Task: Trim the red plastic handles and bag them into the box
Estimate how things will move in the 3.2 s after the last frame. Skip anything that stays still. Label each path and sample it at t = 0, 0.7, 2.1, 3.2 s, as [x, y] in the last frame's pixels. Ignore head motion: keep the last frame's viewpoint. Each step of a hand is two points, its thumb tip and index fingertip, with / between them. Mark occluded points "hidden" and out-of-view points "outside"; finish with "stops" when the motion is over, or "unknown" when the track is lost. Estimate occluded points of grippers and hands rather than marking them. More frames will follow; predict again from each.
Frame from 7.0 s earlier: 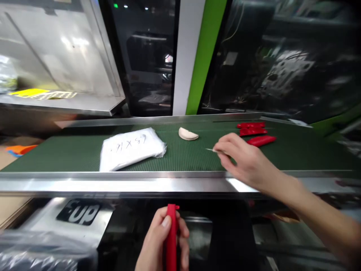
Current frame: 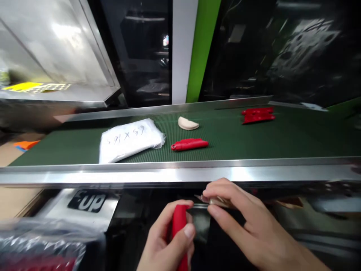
red plastic handle: [180, 235] [171, 251] [161, 245] [170, 255]
trimming knife with pale handle: [221, 202] [208, 214] [219, 226] [218, 224]
left hand: [191, 221]/[187, 207] [166, 218]/[178, 238] [174, 215]/[173, 218] [182, 250]/[188, 254]
right hand: [217, 204]/[205, 198] [201, 224]/[180, 216] [214, 235]/[194, 229] [218, 236]/[197, 229]

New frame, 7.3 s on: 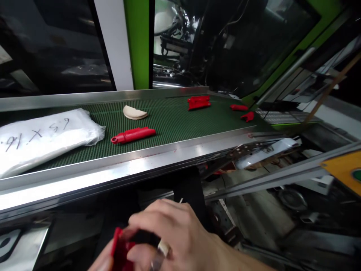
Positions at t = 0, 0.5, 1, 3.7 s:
red plastic handle: hidden [82, 255] [66, 260] outside
trimming knife with pale handle: [166, 242] outside outside [97, 145]
right hand: [130, 260]/[133, 225] outside outside [27, 156]/[54, 169]

